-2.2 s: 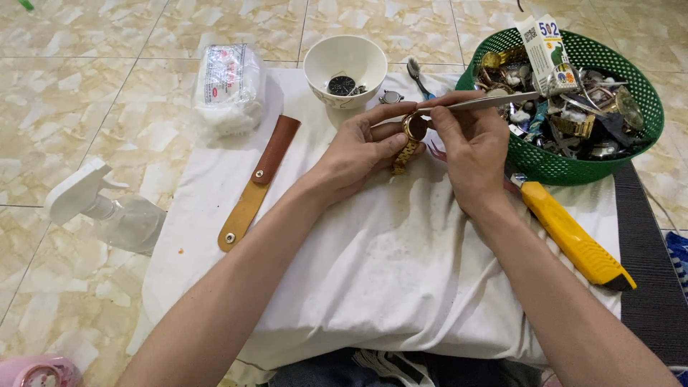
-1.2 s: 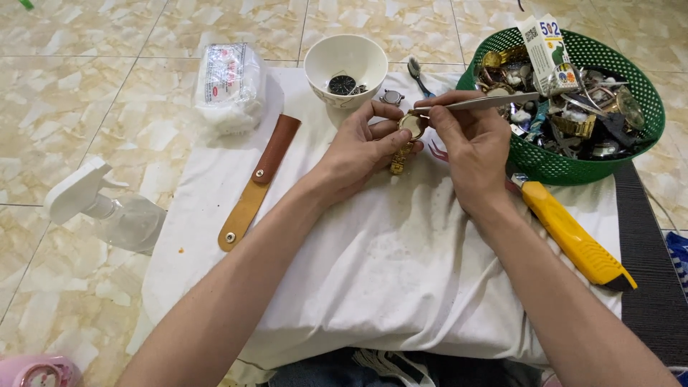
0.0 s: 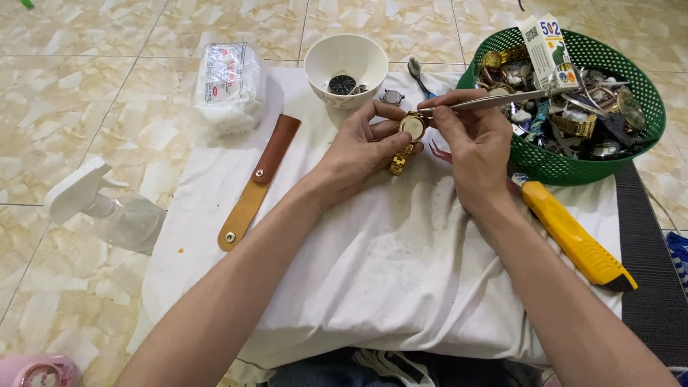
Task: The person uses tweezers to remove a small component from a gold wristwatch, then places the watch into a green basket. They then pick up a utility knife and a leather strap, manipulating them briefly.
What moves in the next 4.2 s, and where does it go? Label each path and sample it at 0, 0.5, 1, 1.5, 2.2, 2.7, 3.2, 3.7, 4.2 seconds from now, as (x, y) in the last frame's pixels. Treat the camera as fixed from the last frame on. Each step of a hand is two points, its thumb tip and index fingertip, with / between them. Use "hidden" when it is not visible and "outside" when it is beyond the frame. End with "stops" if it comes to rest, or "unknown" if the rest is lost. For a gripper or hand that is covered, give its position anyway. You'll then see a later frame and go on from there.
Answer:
gold wristwatch: (411, 130) (410, 131) (409, 131) (410, 131) (407, 133) (407, 133) (393, 119) (375, 131) (366, 152)
silver metal tweezers: (484, 102) (483, 104) (479, 104) (480, 104) (477, 107) (479, 106) (492, 103) (486, 104) (478, 125)
left hand: (411, 137)/(405, 114) (411, 136)/(405, 115) (409, 137)/(403, 115) (409, 136)/(404, 115) (408, 140)/(402, 117) (408, 140)/(403, 117) (381, 113)/(388, 103) (365, 91)/(387, 119) (390, 102)/(393, 111)
right hand: (438, 104)/(438, 105) (436, 106)/(436, 107) (432, 106)/(434, 106) (434, 108)/(435, 108) (431, 110)/(429, 111) (435, 109)/(433, 110) (452, 98)/(453, 92) (455, 105)/(444, 107) (440, 130)/(447, 126)

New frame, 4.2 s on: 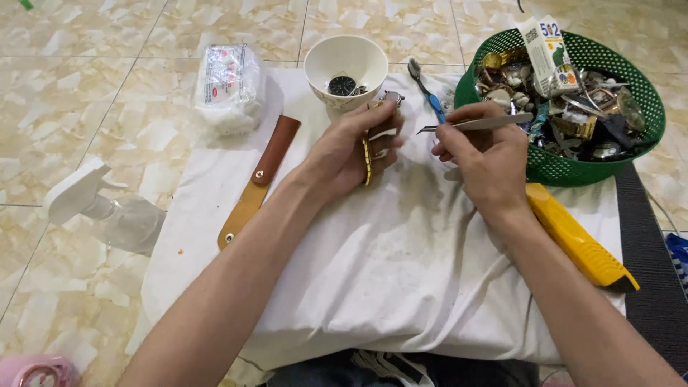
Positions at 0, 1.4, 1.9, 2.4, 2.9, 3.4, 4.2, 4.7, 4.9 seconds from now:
gold wristwatch: (368, 151) (286, 159) stops
silver metal tweezers: (478, 124) (349, 111) (272, 108) (287, 104) (285, 104) (320, 107) (299, 104) (250, 127) (248, 133)
small white cotton wad: hidden hidden hidden hidden (241, 117) (264, 118) (239, 121) (201, 149) (206, 155)
left hand: (390, 100)/(393, 110) (272, 129)/(269, 116) (266, 134)/(240, 101) (266, 132)/(243, 103) (266, 131)/(246, 104) (274, 132)/(241, 94) (231, 141)/(232, 128) (193, 153)/(191, 136) (187, 157)/(194, 144)
right hand: (440, 128)/(447, 124) (320, 112)/(327, 101) (252, 117)/(255, 112) (264, 107)/(270, 107) (261, 109)/(267, 109) (299, 105)/(307, 107) (273, 102)/(278, 104) (227, 129)/(233, 129) (226, 136)/(232, 135)

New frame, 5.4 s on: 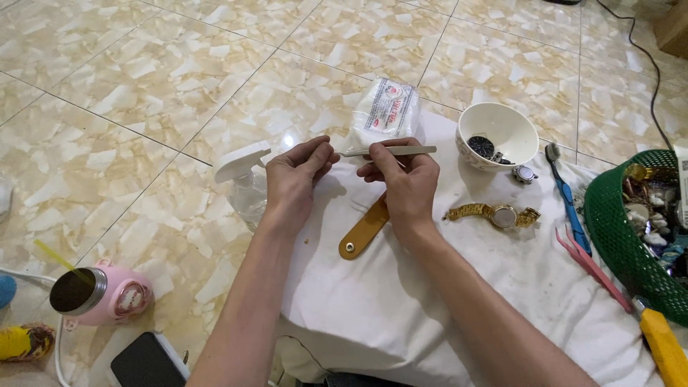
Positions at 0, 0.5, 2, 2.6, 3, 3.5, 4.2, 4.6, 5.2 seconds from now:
silver metal tweezers: (393, 151) (392, 149) (390, 143) (390, 142) (386, 147) (380, 147) (379, 147) (343, 139) (312, 138)
small white cotton wad: (343, 154) (340, 152) (341, 145) (341, 143) (341, 146) (341, 149) (340, 150) (302, 147) (272, 148)
left hand: (329, 145)/(326, 140) (325, 143)/(323, 144) (336, 148)/(333, 131) (336, 148)/(335, 139) (338, 150)/(336, 139) (340, 156)/(334, 139) (340, 158)/(330, 138) (271, 166)/(224, 150) (273, 164)/(226, 155)
right hand: (376, 146)/(377, 148) (374, 144)/(375, 144) (369, 139)/(369, 138) (369, 139)/(370, 135) (363, 144)/(366, 140) (359, 146)/(360, 144) (360, 145)/(359, 141) (324, 139)/(325, 137) (293, 136)/(296, 138)

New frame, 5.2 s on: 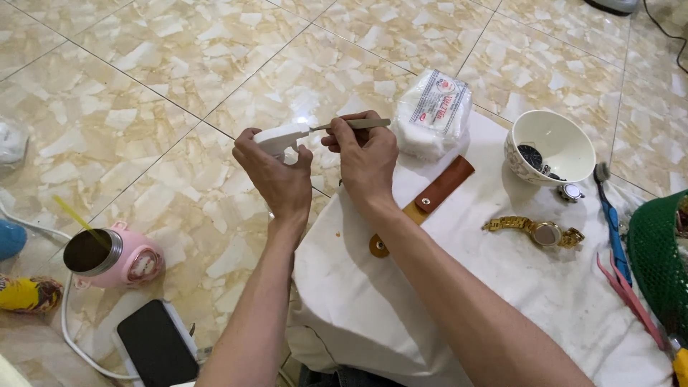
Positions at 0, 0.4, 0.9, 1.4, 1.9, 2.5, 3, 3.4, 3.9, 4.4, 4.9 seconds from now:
gold wristwatch: (545, 233) (545, 233) (545, 233) (545, 233) (598, 249) (591, 246) (580, 241) (579, 241) (586, 241) (579, 237) (576, 238)
silver metal tweezers: (354, 124) (355, 122) (359, 122) (572, 204) outside (652, 272) (650, 269) (647, 264) (654, 267) (648, 262) (650, 260)
small white cotton wad: (312, 129) (313, 127) (317, 127) (512, 184) (620, 255) (595, 245) (588, 248) (589, 248) (591, 244) (585, 237) (592, 233)
left hand: (305, 146)/(260, 130) (299, 151)/(259, 128) (307, 151)/(253, 118) (407, 151)/(393, 153) (551, 245)/(551, 220) (546, 246)/(546, 219) (541, 245)/(538, 215) (543, 246)/(539, 215) (554, 242)/(544, 215) (550, 240)/(536, 217) (544, 249)/(533, 217)
right hand: (336, 119)/(337, 121) (337, 117)/(337, 119) (340, 118)/(340, 121) (535, 189)/(538, 188) (652, 266)/(647, 270) (610, 253)/(612, 249) (605, 247)/(604, 247) (595, 241)/(596, 239) (616, 247)/(615, 246) (609, 243)/(610, 240) (607, 243)/(610, 239)

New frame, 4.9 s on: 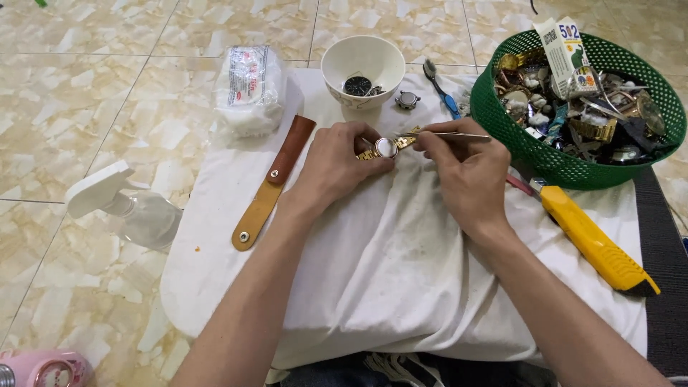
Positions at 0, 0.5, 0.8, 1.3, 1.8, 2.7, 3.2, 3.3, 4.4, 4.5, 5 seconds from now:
gold wristwatch: (384, 147) (386, 148) (388, 148) (384, 148) (385, 146) (380, 121) (380, 104) (388, 100) (539, 76) (531, 82) (536, 64)
silver metal tweezers: (445, 135) (435, 140) (432, 137) (445, 138) (443, 149) (467, 130) (426, 155) stops
small white cotton wad: (393, 137) (383, 143) (381, 140) (398, 148) (394, 157) (432, 181) (423, 200) stops
white 502 glue box: (568, 58) (568, 58) (568, 58) (568, 58) (568, 58) (568, 58) (568, 58) (568, 58) (558, 33) (559, 33) (587, 53)
left hand: (391, 167)/(377, 144) (389, 168)/(379, 144) (389, 166)/(379, 142) (388, 167)/(377, 143) (384, 166)/(380, 140) (405, 134)/(386, 108) (371, 68)/(389, 78) (377, 68)/(400, 78) (578, 104)/(546, 88) (586, 114)/(571, 109) (434, 133)/(411, 128)
right hand: (419, 137)/(420, 133) (403, 143)/(406, 138) (403, 139)/(404, 133) (423, 138)/(422, 136) (413, 151)/(413, 149) (457, 123)/(448, 155) (412, 140)/(423, 139) (426, 125)/(427, 108) (545, 52)/(537, 57) (531, 62)/(529, 67) (443, 101)/(450, 100)

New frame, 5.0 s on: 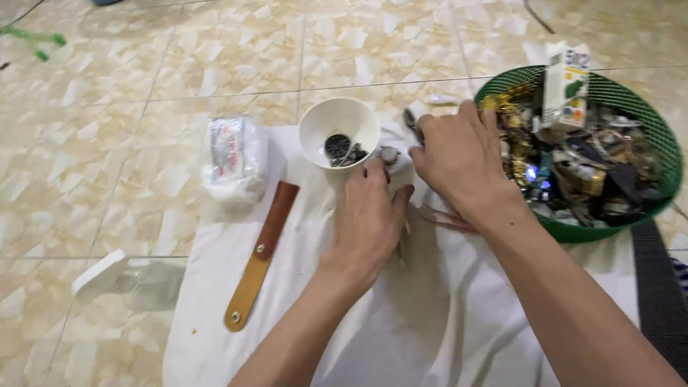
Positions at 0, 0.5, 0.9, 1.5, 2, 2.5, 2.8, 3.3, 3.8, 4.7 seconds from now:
silver metal tweezers: (403, 245) (387, 217) (392, 165) (460, 155) (521, 147) (521, 147) (521, 147) (521, 147) hidden hidden
blue toothbrush: (415, 129) (416, 131) (451, 143) (502, 154) (559, 167) (559, 167) (559, 167) (559, 167) hidden hidden
small silver watch case: (388, 155) (388, 155) (388, 155) (388, 155) (428, 136) hidden hidden hidden hidden hidden
yellow utility knife: (575, 292) (575, 292) (575, 292) (575, 292) (575, 292) (591, 295) (540, 235) (590, 145) (521, 161) (475, 175)
left hand: (408, 190)/(387, 183) (382, 196)/(373, 206) (397, 167)/(391, 172) (470, 165)/(467, 143) (416, 163)/(412, 149) (554, 295)/(567, 267) (519, 249)/(525, 218) (496, 176)/(501, 130) (490, 117)/(517, 154) (442, 138)/(473, 134)
right hand: (419, 149)/(429, 143) (437, 148)/(434, 138) (455, 139)/(454, 128) (486, 119)/(477, 113) (411, 139)/(418, 124) (563, 157)/(557, 147) (537, 222)/(530, 202) (592, 158)/(575, 171) (542, 147)/(514, 156) (468, 139)/(480, 124)

